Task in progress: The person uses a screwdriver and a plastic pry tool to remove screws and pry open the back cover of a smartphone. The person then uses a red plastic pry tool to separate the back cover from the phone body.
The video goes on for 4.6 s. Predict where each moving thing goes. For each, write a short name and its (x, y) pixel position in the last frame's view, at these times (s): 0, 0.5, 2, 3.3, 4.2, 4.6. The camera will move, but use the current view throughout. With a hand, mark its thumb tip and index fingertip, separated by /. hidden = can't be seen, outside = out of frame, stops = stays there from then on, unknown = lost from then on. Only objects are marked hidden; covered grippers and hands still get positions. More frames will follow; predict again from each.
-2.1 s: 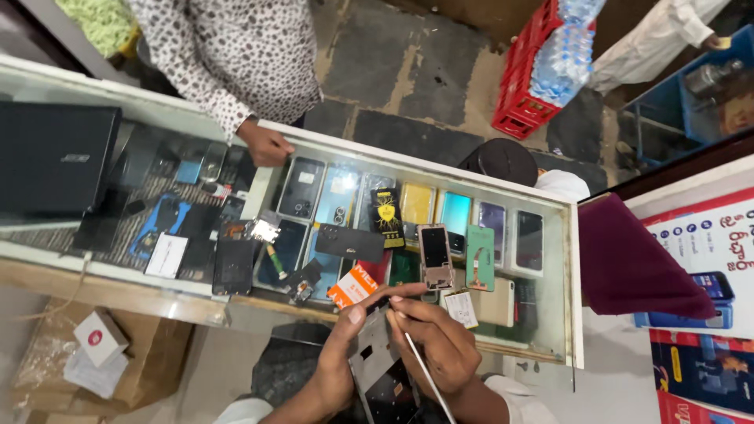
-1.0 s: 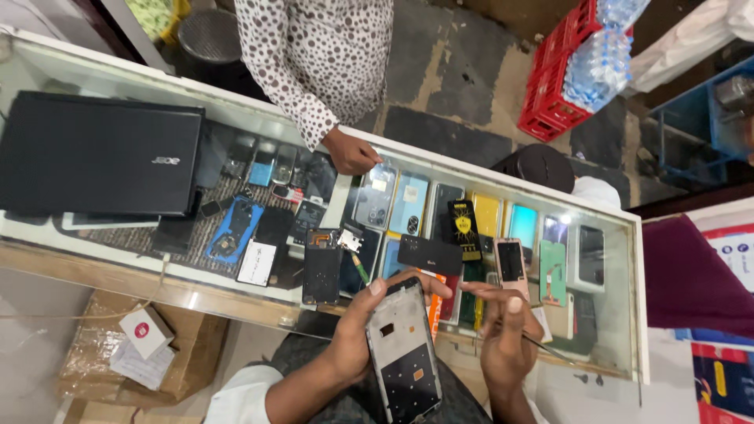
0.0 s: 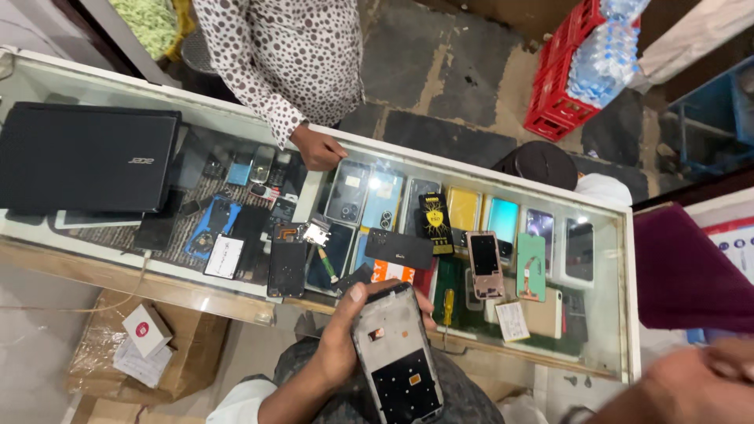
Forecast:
grey and black smartphone frame: (398, 356) (392, 351) (388, 372) (382, 403) (379, 401) (379, 397)
thin metal pry tool: (575, 334) (577, 341) (521, 342) (493, 389) (452, 418) (451, 408)
left hand: (356, 280)/(417, 297) (354, 279)/(413, 295) (342, 288)/(405, 313) (334, 327)/(418, 335) (336, 333)/(415, 331) (337, 342)/(414, 335)
right hand: outside/(748, 345) (558, 311)/(537, 323) (510, 317)/(491, 317) (451, 359)/(449, 344) (417, 377)/(433, 371) (417, 366)/(432, 362)

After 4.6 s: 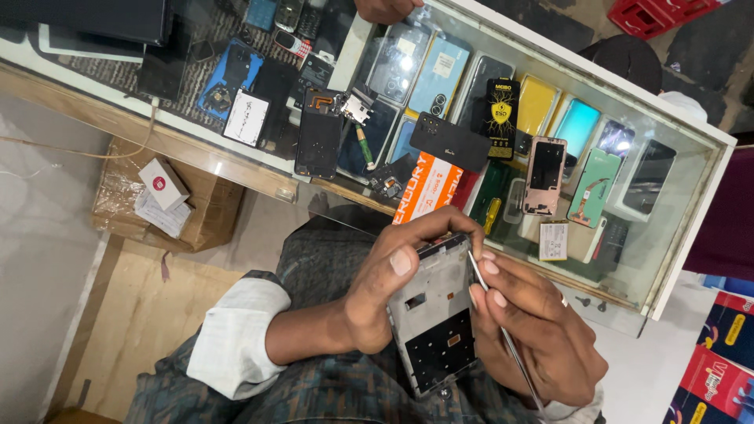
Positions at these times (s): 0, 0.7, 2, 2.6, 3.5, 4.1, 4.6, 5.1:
grey and black smartphone frame: (435, 314) (443, 304) (449, 292) (449, 294) (455, 295) (452, 291) (453, 295) (453, 298)
thin metal pry tool: (505, 333) (498, 324) (505, 325) (500, 320) (513, 324) (504, 317) (504, 321) (508, 327)
left hand: (402, 255)/(474, 251) (416, 243)/(477, 241) (423, 224)/(485, 226) (432, 231)/(487, 229) (438, 237)/(492, 229) (435, 230)/(488, 231) (441, 238)/(489, 238) (443, 244)/(490, 242)
right hand: (470, 284)/(493, 284) (470, 270)/(493, 270) (481, 269)/(500, 272) (475, 266)/(495, 267) (483, 269)/(506, 274) (479, 261)/(499, 262) (482, 265)/(499, 270) (482, 272)/(502, 273)

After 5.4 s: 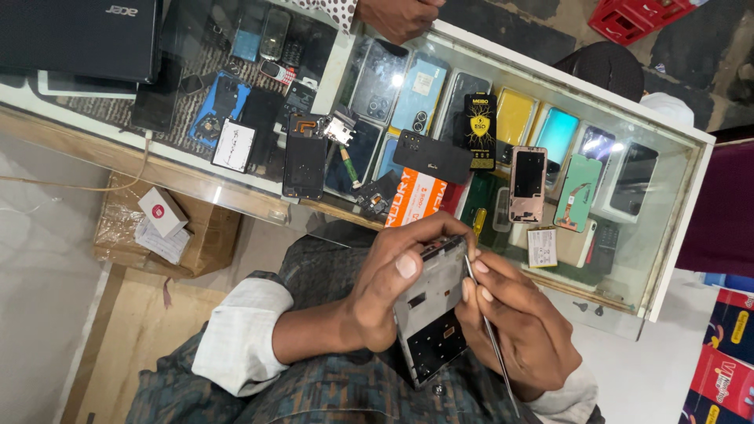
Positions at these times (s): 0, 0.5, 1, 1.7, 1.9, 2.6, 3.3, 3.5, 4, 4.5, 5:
thin metal pry tool: (491, 333) (494, 331) (493, 323) (488, 318) (489, 321) (491, 319) (510, 302) (505, 297) (517, 294) (508, 307) (509, 317)
left hand: (411, 257)/(467, 250) (419, 254)/(469, 244) (411, 241)/(471, 240) (417, 243)/(472, 240) (417, 248)/(471, 241) (420, 249)/(472, 246) (422, 250)/(475, 250) (420, 249)/(471, 246) (422, 241)/(471, 240) (420, 247)/(469, 242) (409, 247)/(467, 241)
right hand: (461, 281)/(481, 282) (463, 270)/(483, 273) (462, 270)/(483, 271) (469, 279)/(482, 267) (467, 275)/(481, 266) (468, 268)/(482, 259) (478, 263)/(489, 257) (473, 258)/(486, 252) (472, 251)/(483, 242) (466, 256)/(478, 250) (464, 263)/(482, 256)

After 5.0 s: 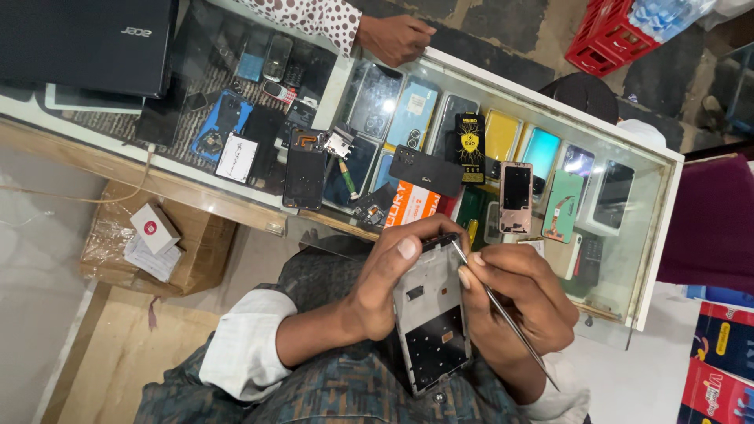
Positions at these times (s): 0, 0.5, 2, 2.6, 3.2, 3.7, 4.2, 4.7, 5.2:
grey and black smartphone frame: (432, 314) (431, 322) (445, 317) (448, 314) (449, 321) (448, 325) (448, 325) stops
thin metal pry tool: (504, 314) (498, 320) (556, 278) (550, 258) (544, 269) (530, 264) (520, 275) (518, 282) (524, 268)
left hand: (410, 244)/(463, 245) (410, 253)/(459, 250) (430, 237)/(489, 260) (406, 214)/(495, 250) (409, 222)/(484, 241) (410, 226)/(466, 236) (407, 226)/(463, 239) (403, 232)/(463, 243) (403, 219)/(456, 228)
right hand: (460, 265)/(477, 257) (451, 264)/(467, 259) (486, 252)/(501, 247) (477, 250)/(490, 238) (465, 264)/(482, 239) (439, 255)/(456, 240) (435, 260)/(455, 246) (434, 261)/(453, 241) (434, 260)/(447, 241)

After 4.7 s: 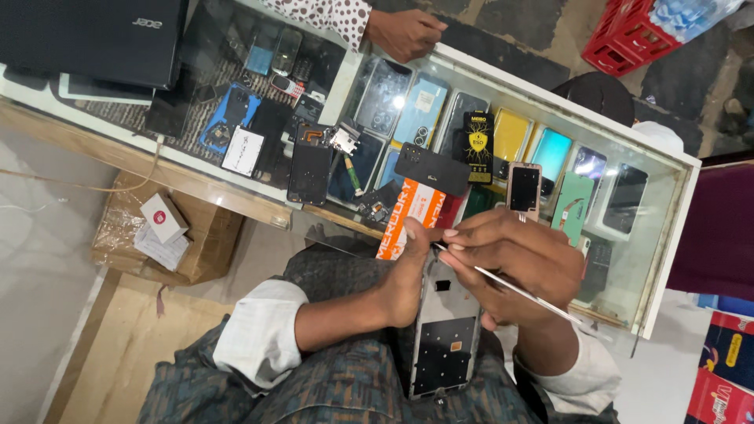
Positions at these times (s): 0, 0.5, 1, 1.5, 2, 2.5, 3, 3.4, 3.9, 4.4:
grey and black smartphone frame: (447, 325) (444, 322) (423, 322) (367, 262) (375, 289) (428, 315) (432, 338) outside outside outside
thin metal pry tool: (516, 290) (524, 275) (538, 269) (498, 253) (489, 242) (498, 235) (498, 235) hidden hidden hidden
left hand: (406, 231)/(468, 243) (407, 217)/(461, 228) (378, 213)/(450, 236) (297, 174)/(390, 207) (311, 199)/(401, 234) (374, 234)/(461, 273) (391, 239)/(477, 306) outside outside outside
right hand: (435, 262)/(455, 242) (436, 261)/(449, 242) (450, 250)/(463, 242) (475, 268)/(479, 281) (471, 257)/(483, 274) (457, 265)/(468, 269) (498, 321)/(509, 328) outside outside outside

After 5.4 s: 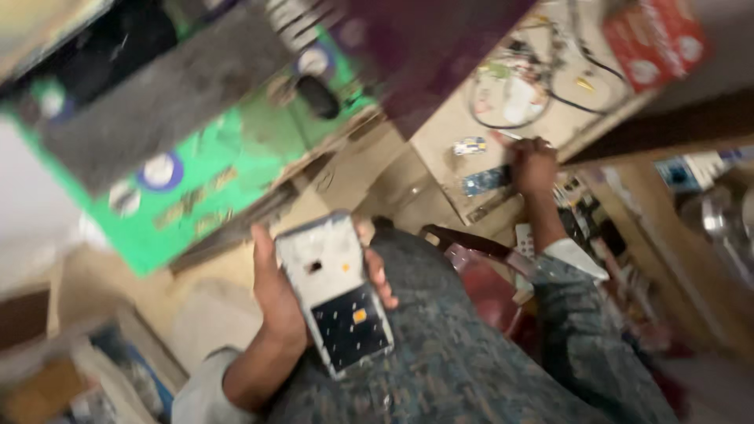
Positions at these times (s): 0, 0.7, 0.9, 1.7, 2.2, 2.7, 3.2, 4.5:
grey and black smartphone frame: (333, 293) (356, 344) (298, 412) outside outside outside outside outside
red plastic tool: (514, 139) (278, 372) outside outside outside outside outside hidden
left hand: (251, 225)/(364, 236) (250, 331)/(350, 273) (192, 413)/(280, 345) outside outside outside outside outside
right hand: (519, 148)/(515, 140) (353, 263)/(352, 249) (218, 357)/(215, 361) outside outside outside outside outside

